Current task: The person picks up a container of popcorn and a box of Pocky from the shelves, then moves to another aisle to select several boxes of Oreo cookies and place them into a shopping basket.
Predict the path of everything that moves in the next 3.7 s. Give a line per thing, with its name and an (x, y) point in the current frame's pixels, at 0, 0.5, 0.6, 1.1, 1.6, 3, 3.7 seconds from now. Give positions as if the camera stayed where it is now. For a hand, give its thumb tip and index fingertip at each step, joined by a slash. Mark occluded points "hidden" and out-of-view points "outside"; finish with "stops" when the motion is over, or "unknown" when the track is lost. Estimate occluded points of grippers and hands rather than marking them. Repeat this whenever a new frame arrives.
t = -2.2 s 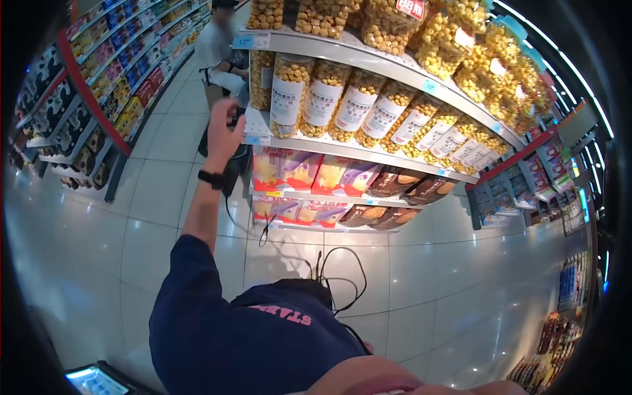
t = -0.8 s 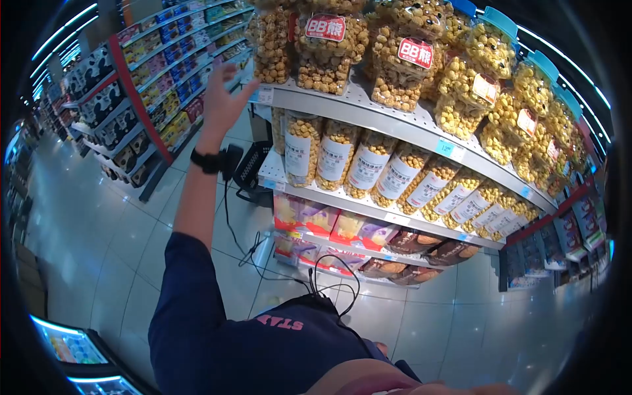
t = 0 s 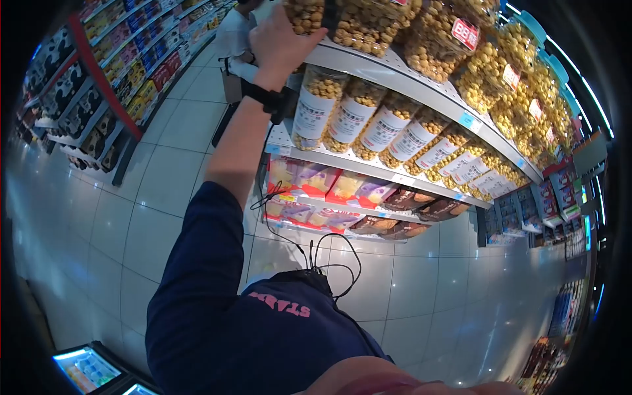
bear-shaped jar of caramel popcorn: (307, 12) outside outside outside (296, 11) hidden hidden
left hand: (328, 33)/(291, 7) (325, 20)/outside (325, 17)/outside (323, 20)/(282, 6) (314, 40)/(262, 7) (426, 236)/(424, 234) (480, 249)/(479, 248)
right hand: (359, 318)/(357, 318) (352, 311)/(351, 311) (349, 312)/(348, 312) (352, 317)/(351, 318) (362, 319)/(363, 319) (423, 342)/(423, 340) (445, 337)/(445, 335)

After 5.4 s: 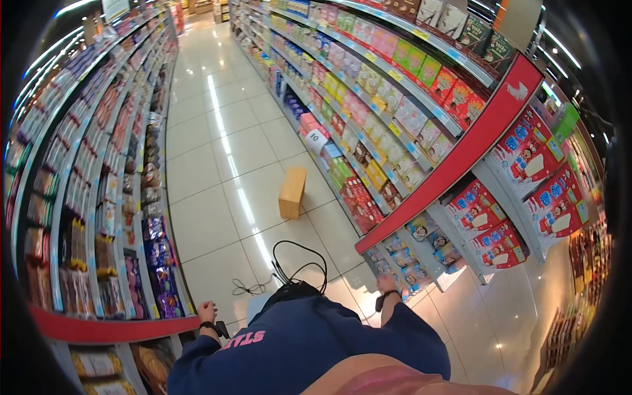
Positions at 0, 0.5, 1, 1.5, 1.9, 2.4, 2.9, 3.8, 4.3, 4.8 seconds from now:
left hand: (212, 301)/(214, 303) (217, 236)/(219, 238) (229, 172)/(230, 174) (221, 175)/(221, 177) (237, 147)/(237, 149) (240, 143)/(240, 144) (241, 149)/(242, 150) (247, 149)/(248, 151) stops
right hand: (376, 278)/(377, 281) (378, 184)/(379, 184) (419, 80)/(420, 81) (425, 16)/(433, 17) outside outside outside outside outside (475, 13)/(479, 13)

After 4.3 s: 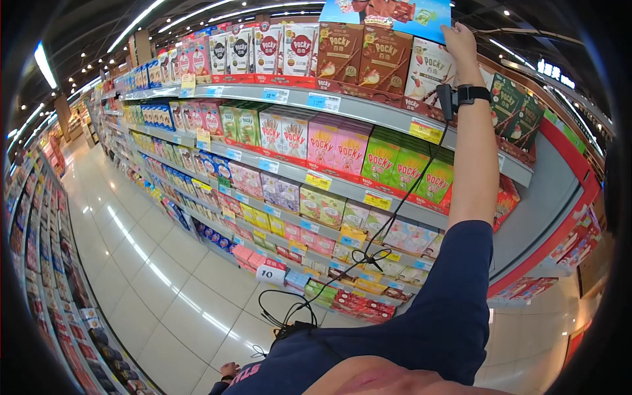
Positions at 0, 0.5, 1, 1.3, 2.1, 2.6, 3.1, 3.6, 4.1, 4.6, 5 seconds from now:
blue Pocky display carton: (387, 11) (408, 29) (408, 29) (408, 29) (408, 29) hidden hidden hidden hidden hidden hidden
left hand: (234, 361)/(235, 360) (236, 362)/(235, 362) (240, 347)/(240, 348) (242, 352)/(241, 353) (245, 361)/(246, 361) (245, 361)/(246, 361) (265, 340)/(270, 342) (276, 354)/(280, 358) outside unknown
right hand: (445, 26)/(454, 23) (520, 80)/(517, 74) (518, 96)/(515, 77) (512, 98)/(515, 79) (510, 102)/(518, 90) (441, 175)/(442, 171) (413, 168)/(421, 152) (320, 219)/(318, 215) (253, 356)/(250, 355) unknown

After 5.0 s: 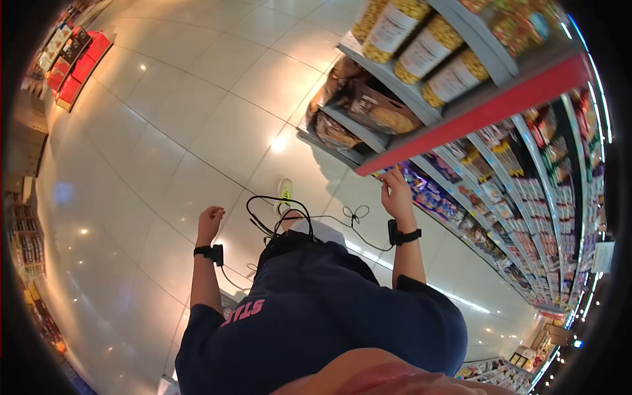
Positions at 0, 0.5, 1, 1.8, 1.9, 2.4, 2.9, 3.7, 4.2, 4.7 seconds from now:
left hand: (221, 210)/(222, 209) (168, 151)/(170, 153) (207, 6)/(207, 9) outside outside outside outside outside/(454, 1) (468, 15)/(468, 15) (478, 24)/(479, 24)
right hand: (389, 183)/(383, 177) (292, 29)/(286, 26) outside outside outside outside outside (454, 12)/(455, 13) (460, 20)/(460, 22) (458, 19)/(458, 20)

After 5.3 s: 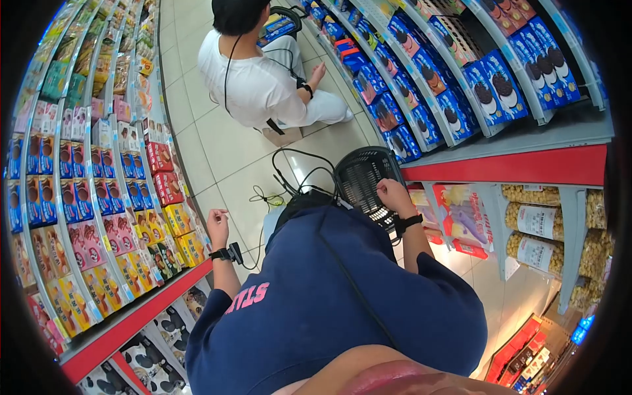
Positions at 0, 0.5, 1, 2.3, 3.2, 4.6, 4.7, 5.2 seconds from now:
left hand: (222, 215)/(221, 214) (232, 217)/(228, 219) (247, 222)/(245, 225) (259, 233)/(259, 235) (261, 246)/(262, 248) (283, 341)/(286, 339) (291, 343)/(293, 341) (310, 349)/(312, 346)
right hand: (380, 191)/(381, 187) (386, 203)/(387, 199) (386, 217)/(387, 217) (389, 241)/(385, 241) (386, 230)/(384, 225) (309, 232)/(306, 234) (297, 238)/(293, 239) (235, 269)/(233, 270)

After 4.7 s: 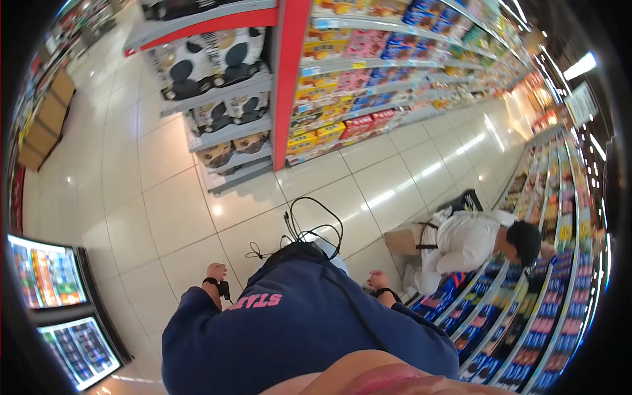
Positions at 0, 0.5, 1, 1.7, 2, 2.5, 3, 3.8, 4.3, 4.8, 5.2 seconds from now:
left hand: (224, 266)/(226, 268) (216, 289)/(219, 289) (188, 289)/(190, 289) (216, 316)/(219, 313) (165, 331)/(166, 330) (202, 343)/(202, 342) (184, 316)/(186, 314) (226, 300)/(226, 297) (217, 280)/(216, 279) (246, 293)/(244, 293) (270, 294)/(267, 294)
right hand: (372, 277)/(369, 273) (337, 216)/(333, 213) (251, 167)/(251, 167) (190, 186)/(193, 184) (152, 207)/(153, 206) (108, 268)/(109, 270) (108, 322)/(110, 322) (178, 378)/(179, 376) (232, 393)/(230, 391) outside outside

